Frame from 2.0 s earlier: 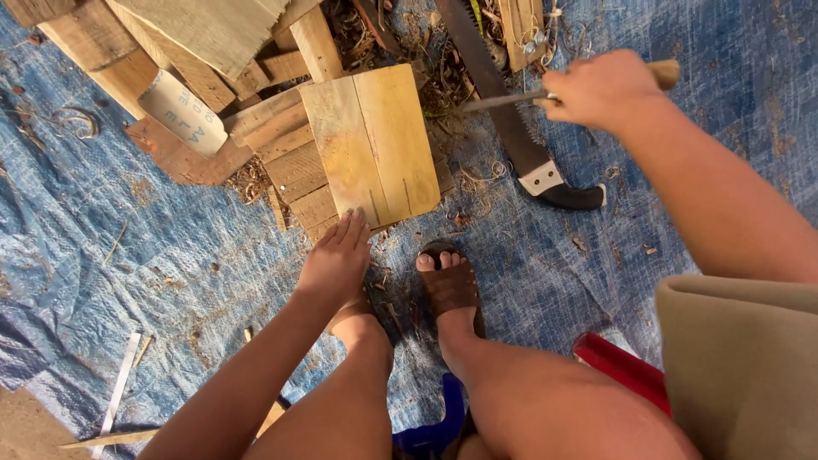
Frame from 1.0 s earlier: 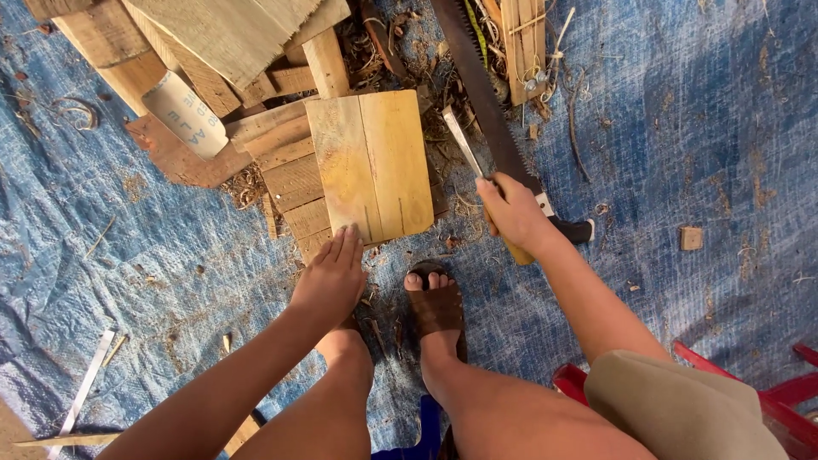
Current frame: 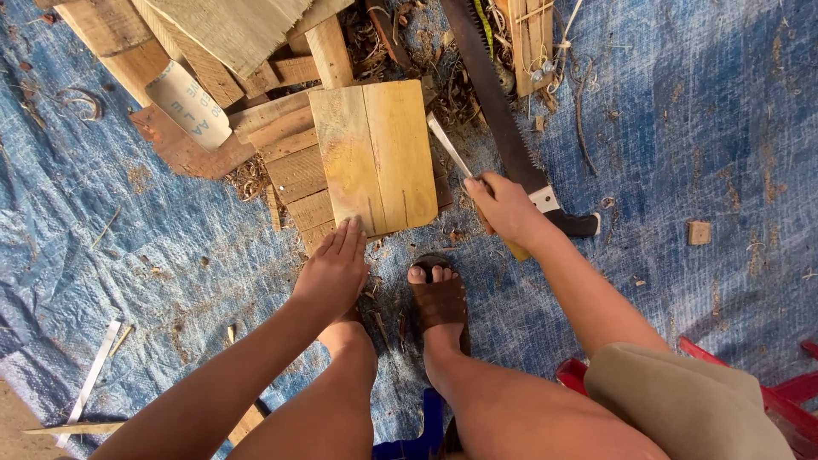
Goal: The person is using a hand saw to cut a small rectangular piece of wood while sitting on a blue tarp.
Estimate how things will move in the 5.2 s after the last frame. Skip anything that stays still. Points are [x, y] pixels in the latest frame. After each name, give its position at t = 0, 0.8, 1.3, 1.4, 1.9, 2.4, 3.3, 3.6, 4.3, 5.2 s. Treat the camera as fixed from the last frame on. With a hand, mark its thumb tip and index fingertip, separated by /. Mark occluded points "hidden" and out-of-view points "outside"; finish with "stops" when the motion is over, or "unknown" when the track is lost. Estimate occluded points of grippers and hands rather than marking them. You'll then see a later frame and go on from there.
small yellowish wooden board: [373, 158] [380, 164] [383, 200] stops
chisel with wooden handle: [477, 185] [484, 229] [478, 221] [474, 219] [471, 212] [470, 214] [464, 222] [469, 230] [459, 219] [460, 230]
left hand: [367, 262]/[363, 228] [359, 162]/[345, 98] [347, 225]/[313, 177] [366, 227]/[360, 177] [371, 230]/[370, 180] stops
right hand: [473, 182]/[474, 191] [482, 218]/[474, 237] [473, 206]/[467, 218] [465, 204]/[465, 209] [461, 197]/[463, 204] [459, 200]/[461, 207] [455, 211]/[462, 228] [465, 222]/[468, 237] [450, 201]/[453, 224] [456, 216]/[456, 230]

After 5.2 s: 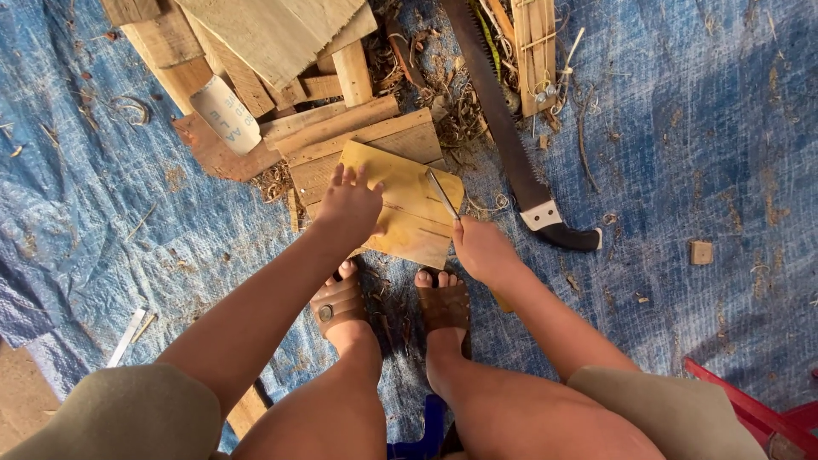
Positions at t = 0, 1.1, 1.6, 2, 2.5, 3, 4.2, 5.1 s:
small yellowish wooden board: [392, 206] [391, 203] [391, 205] [393, 205] [393, 202] [395, 201] [370, 183] [370, 181]
chisel with wooden handle: [467, 234] [472, 252] [467, 251] [464, 258] [465, 267] [467, 268] [462, 218] [454, 217]
left hand: [381, 235]/[379, 185] [379, 233]/[378, 185] [381, 233]/[378, 183] [380, 233]/[379, 184] [381, 231]/[378, 184] [380, 230]/[380, 183] [381, 212]/[383, 190] [382, 238]/[385, 195]
right hand: [463, 219]/[464, 234] [467, 233]/[468, 247] [461, 232]/[463, 239] [456, 240]/[461, 249] [457, 253]/[462, 256] [456, 255]/[461, 265] [450, 202]/[454, 229] [444, 205]/[452, 226]

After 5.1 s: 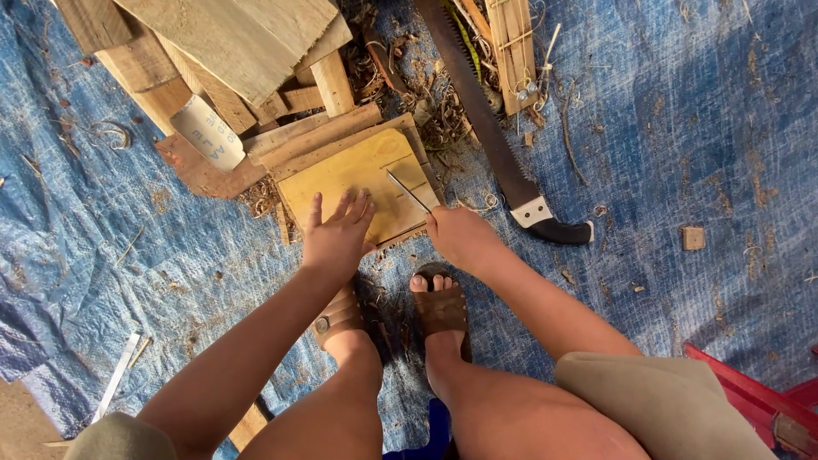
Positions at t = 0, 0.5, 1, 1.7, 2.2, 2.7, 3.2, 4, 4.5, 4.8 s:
chisel with wooden handle: [442, 224] [445, 222] [443, 221] [443, 227] [447, 244] [448, 256] [449, 265] [445, 216] stops
left hand: [372, 249]/[372, 206] [373, 249]/[374, 204] [372, 248]/[373, 205] [372, 250]/[372, 205] [372, 249]/[371, 204] [374, 248]/[373, 203] [370, 245]/[366, 202] [376, 227]/[371, 183] [379, 227]/[375, 188] [378, 227]/[375, 189]
right hand: [432, 212]/[441, 232] [434, 209]/[444, 230] [434, 210]/[442, 227] [431, 214]/[442, 234] [437, 236]/[446, 243] [438, 246]/[444, 256] [437, 254]/[444, 269] [435, 205]/[445, 222] [431, 204]/[442, 219] [432, 209]/[442, 214]

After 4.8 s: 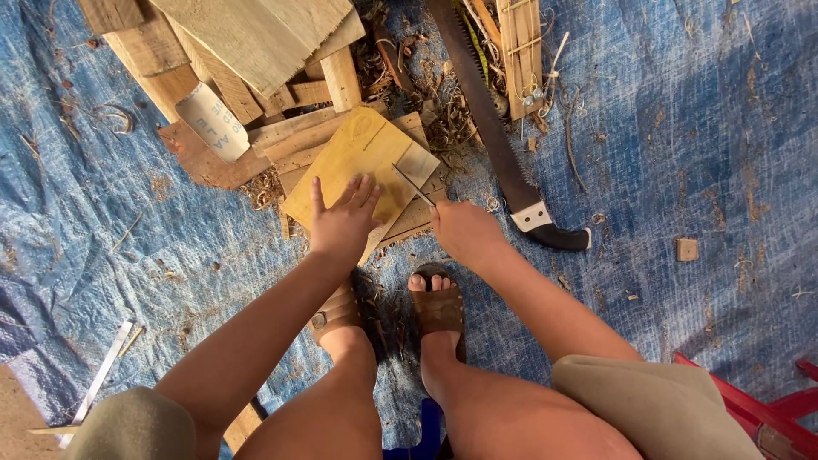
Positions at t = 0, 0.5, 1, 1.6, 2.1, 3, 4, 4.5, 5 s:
chisel with wooden handle: [446, 216] [446, 217] [449, 228] [452, 243] [451, 256] [452, 250] [445, 260] stops
right hand: [437, 209]/[446, 215] [437, 208]/[446, 212] [442, 221]/[449, 224] [444, 232]/[448, 241] [445, 242]/[448, 251] [444, 236]/[448, 238] [440, 245]/[441, 261] stops

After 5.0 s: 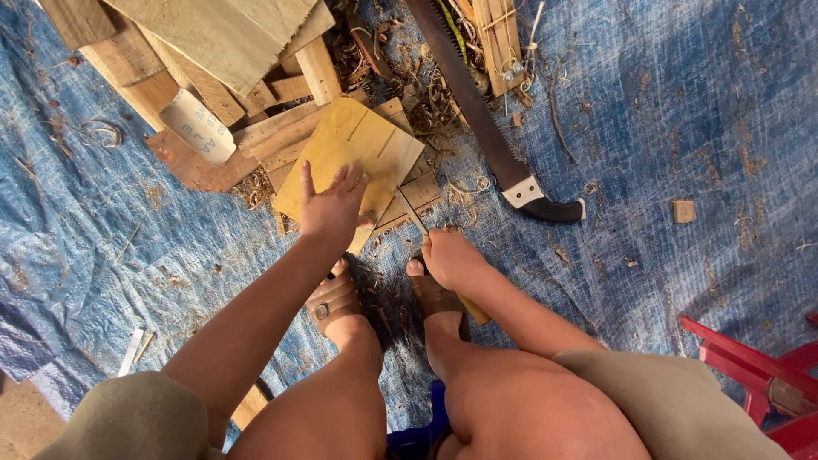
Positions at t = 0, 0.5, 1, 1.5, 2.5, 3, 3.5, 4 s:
chisel with wooden handle: [437, 249] [442, 255] [447, 237] [448, 239] [441, 244] [441, 258] [453, 254] [456, 242]
left hand: [368, 223]/[364, 176] [369, 219]/[363, 174] [367, 220]/[363, 174] [368, 222]/[364, 174] [367, 219]/[362, 173] [367, 216]/[356, 172] [353, 208]/[289, 166] [302, 182]/[288, 182]
right hand: [429, 235]/[434, 253] [433, 241]/[437, 259] [436, 222]/[437, 239] [436, 221]/[438, 229] [430, 230]/[435, 242] [429, 252]/[433, 273] [443, 248]/[447, 261] [449, 231]/[454, 257]

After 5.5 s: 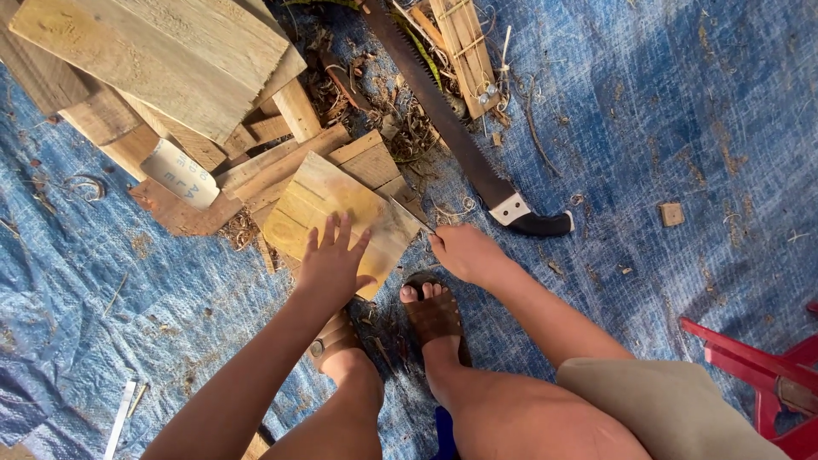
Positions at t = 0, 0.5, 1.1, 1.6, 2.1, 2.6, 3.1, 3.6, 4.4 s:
right hand: [436, 236]/[442, 251] [436, 236]/[441, 248] [439, 237]/[441, 249] [439, 245]/[443, 249] [436, 247]/[443, 250] stops

